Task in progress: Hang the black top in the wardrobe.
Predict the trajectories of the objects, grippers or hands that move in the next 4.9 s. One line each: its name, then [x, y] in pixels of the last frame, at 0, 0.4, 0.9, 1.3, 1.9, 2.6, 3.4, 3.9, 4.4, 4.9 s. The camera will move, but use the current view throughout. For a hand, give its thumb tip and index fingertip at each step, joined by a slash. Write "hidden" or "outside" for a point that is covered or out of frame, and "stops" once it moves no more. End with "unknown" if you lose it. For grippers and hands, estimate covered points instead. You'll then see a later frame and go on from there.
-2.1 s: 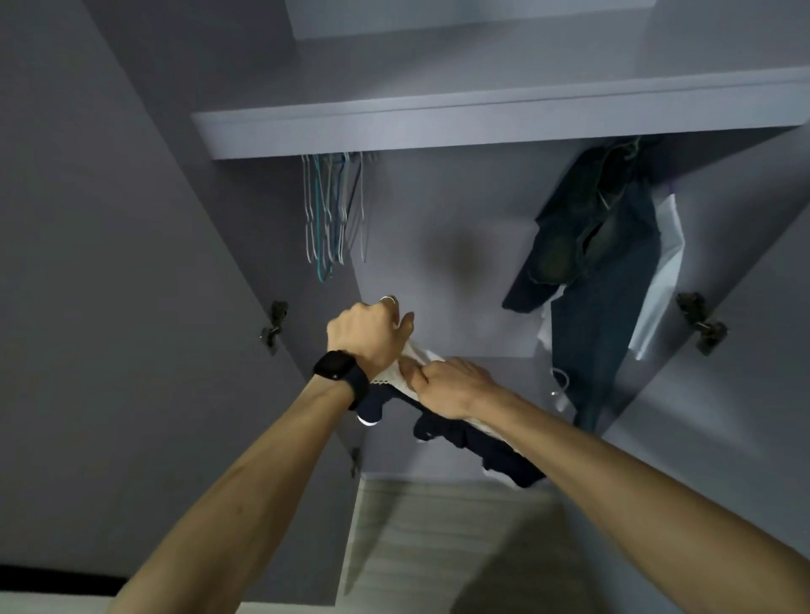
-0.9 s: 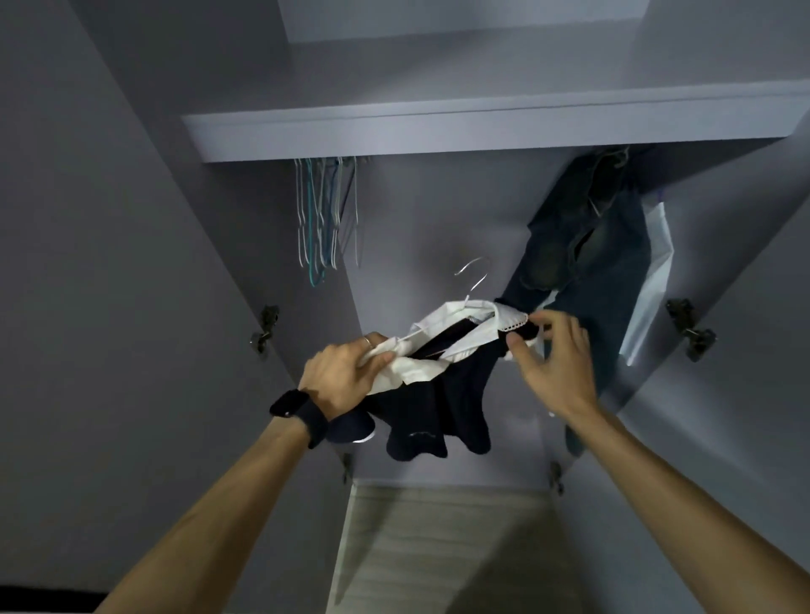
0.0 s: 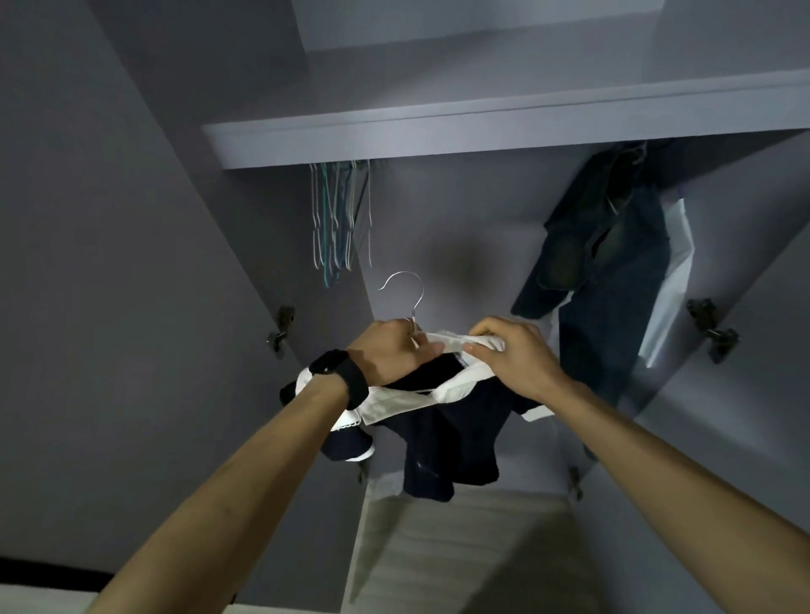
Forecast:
black top with white collar: [437, 408] [419, 389] [415, 377] [412, 402] [440, 427] [441, 427] [451, 403] [484, 425] [464, 410] [461, 406]
white wire hanger: [411, 352] [407, 343] [385, 328] [394, 346] [418, 388] [442, 376] [496, 346] [483, 353] [493, 344] [456, 343]
left hand: [438, 344]/[421, 353] [405, 329]/[403, 342] [391, 306]/[385, 330] [403, 325]/[398, 350] [423, 355]/[415, 379] [454, 352]/[442, 364] [411, 340]/[407, 340] [417, 345]/[438, 323] [457, 353]/[463, 323] [472, 319]/[452, 335]
right hand: [465, 347]/[468, 345] [500, 345]/[490, 332] [508, 364]/[505, 364] [517, 338]/[511, 319] [463, 387]/[476, 391] [446, 378]/[445, 358] [489, 325]/[515, 352] [470, 323]/[483, 343] [483, 313]/[487, 333] [533, 345]/[532, 350]

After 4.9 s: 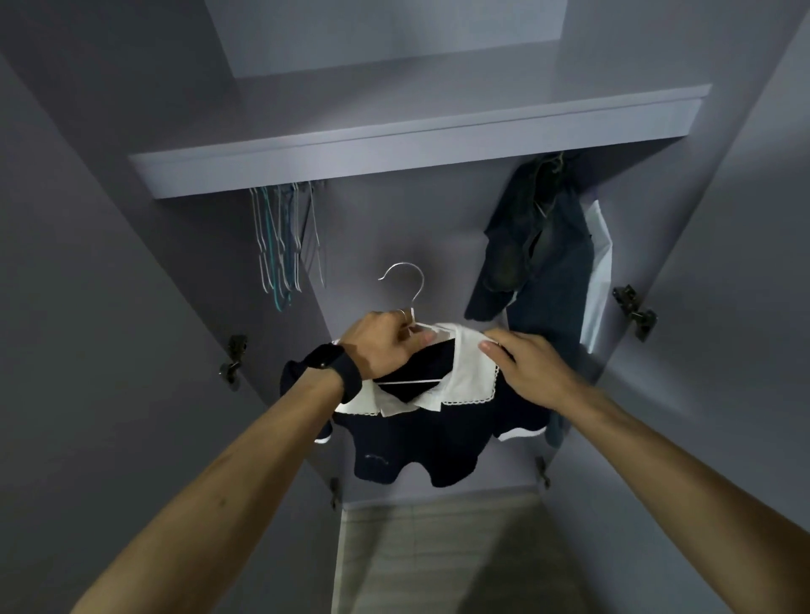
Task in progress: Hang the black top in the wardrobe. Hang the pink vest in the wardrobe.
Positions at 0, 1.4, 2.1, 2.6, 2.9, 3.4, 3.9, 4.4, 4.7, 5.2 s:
black top with white collar: [424, 411] [515, 295] [508, 264] [520, 241] [528, 250] stops
white wire hanger: [413, 351] [499, 218] [502, 188] hidden hidden hidden hidden hidden hidden hidden
left hand: [426, 326]/[407, 344] [432, 159]/[416, 110] [428, 166]/[417, 123] [428, 166]/[416, 123] [446, 193]/[428, 121] [576, 409]/[595, 378] outside outside outside outside
right hand: [484, 345]/[483, 350] [519, 238]/[528, 242] [518, 200]/[528, 194] [529, 211]/[546, 204] [559, 227]/[557, 217] [642, 438]/[643, 422] outside outside outside unknown

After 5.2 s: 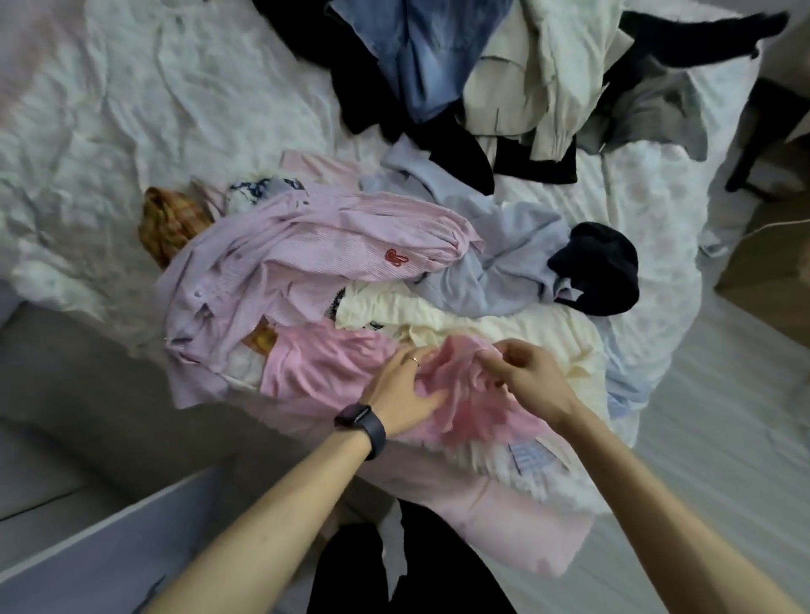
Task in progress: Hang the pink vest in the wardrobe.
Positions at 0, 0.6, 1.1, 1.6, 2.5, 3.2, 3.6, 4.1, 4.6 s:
pink sleeveless vest: [424, 386] [66, 510] outside outside outside outside outside outside outside
left hand: [446, 390]/[435, 343] outside outside outside unknown
right hand: [476, 351]/[483, 369] [126, 438]/[24, 359] outside outside unknown

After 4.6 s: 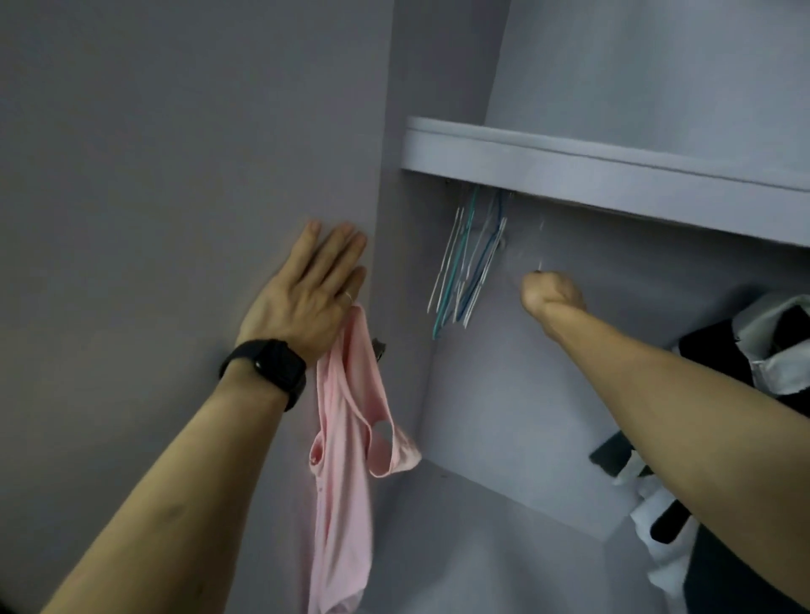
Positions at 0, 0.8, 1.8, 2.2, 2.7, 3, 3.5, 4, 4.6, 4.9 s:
pink sleeveless vest: [348, 456] [477, 569] outside outside outside [719, 587] [596, 508] [584, 496] [666, 475] [554, 486]
white wire hanger: [540, 253] [736, 385] outside outside outside outside [758, 346] [780, 380] [693, 308] [699, 371]
left hand: [354, 302]/[372, 253] [488, 422]/[523, 370] [596, 497]/[640, 500] [619, 475]/[615, 479] [658, 363]/[674, 368] [678, 336]/[691, 341] [592, 302]/[599, 307] [512, 274]/[519, 272] [611, 206]/[643, 203] [522, 238]/[501, 240]
right hand: [532, 278]/[537, 293] [752, 539]/outside outside/[742, 488] outside outside outside [684, 414]/[715, 429] [723, 389]/[737, 429] [643, 342]/[631, 355] [629, 352]/[660, 391]

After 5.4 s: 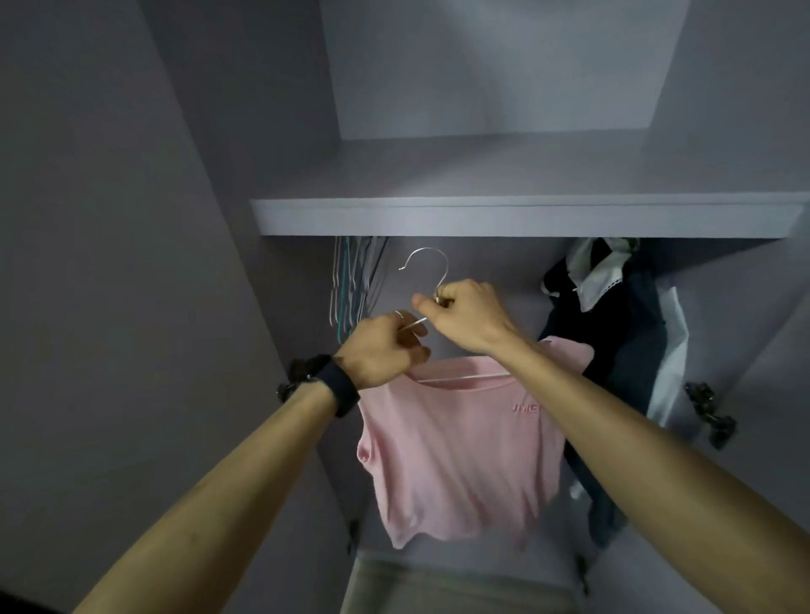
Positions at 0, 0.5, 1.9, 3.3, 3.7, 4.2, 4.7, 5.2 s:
pink sleeveless vest: [462, 446] [446, 452] [436, 471] [449, 447] [449, 458] [425, 506] [454, 496] [516, 462]
white wire hanger: [437, 344] [413, 375] [412, 402] [439, 429] [434, 434] [424, 440] [450, 412] [516, 351]
left hand: [427, 350]/[425, 339] [432, 337]/[424, 356] [425, 366]/[419, 385] [435, 383]/[438, 382] [427, 387]/[430, 386] [440, 396]/[440, 399] [462, 385]/[464, 395] [462, 282]/[462, 221]
right hand: [422, 297]/[456, 320] [511, 364]/[519, 386] [532, 386]/[533, 393] [423, 501]/[426, 492] [434, 509]/[425, 506] [445, 508]/[445, 484] [499, 408]/[507, 423] [546, 367]/[548, 375]

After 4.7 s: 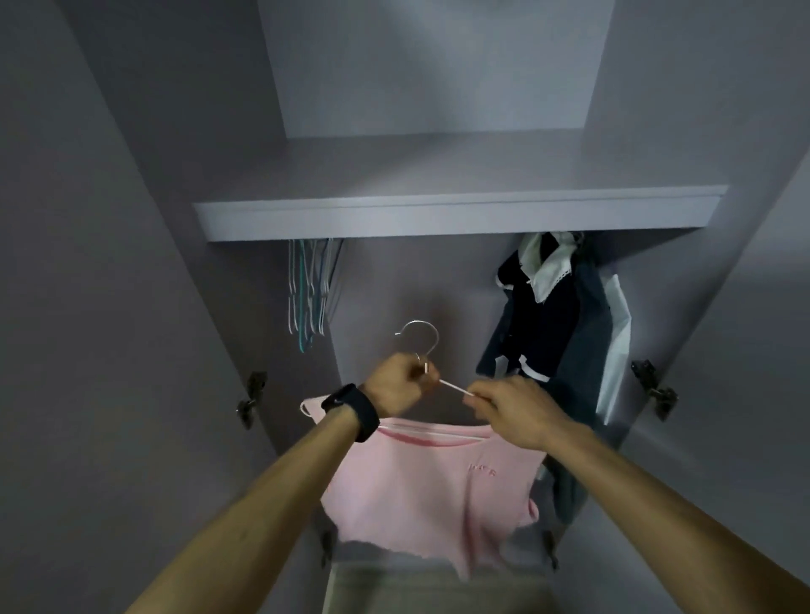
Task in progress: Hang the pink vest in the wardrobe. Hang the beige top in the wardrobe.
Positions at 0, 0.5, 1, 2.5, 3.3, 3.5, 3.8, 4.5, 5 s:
pink sleeveless vest: [430, 487] [487, 446] [494, 376] [510, 347] [510, 347] [510, 347] hidden hidden hidden
white wire hanger: [424, 405] [483, 338] [500, 296] [529, 251] hidden hidden hidden hidden hidden
left hand: [432, 377]/[434, 387] [426, 274]/[423, 212] [456, 233]/[454, 185] [469, 255]/[453, 189] outside outside outside outside outside
right hand: [469, 395]/[477, 409] [510, 352]/[512, 359] [513, 306]/[514, 311] [602, 284]/[598, 275] outside outside unknown

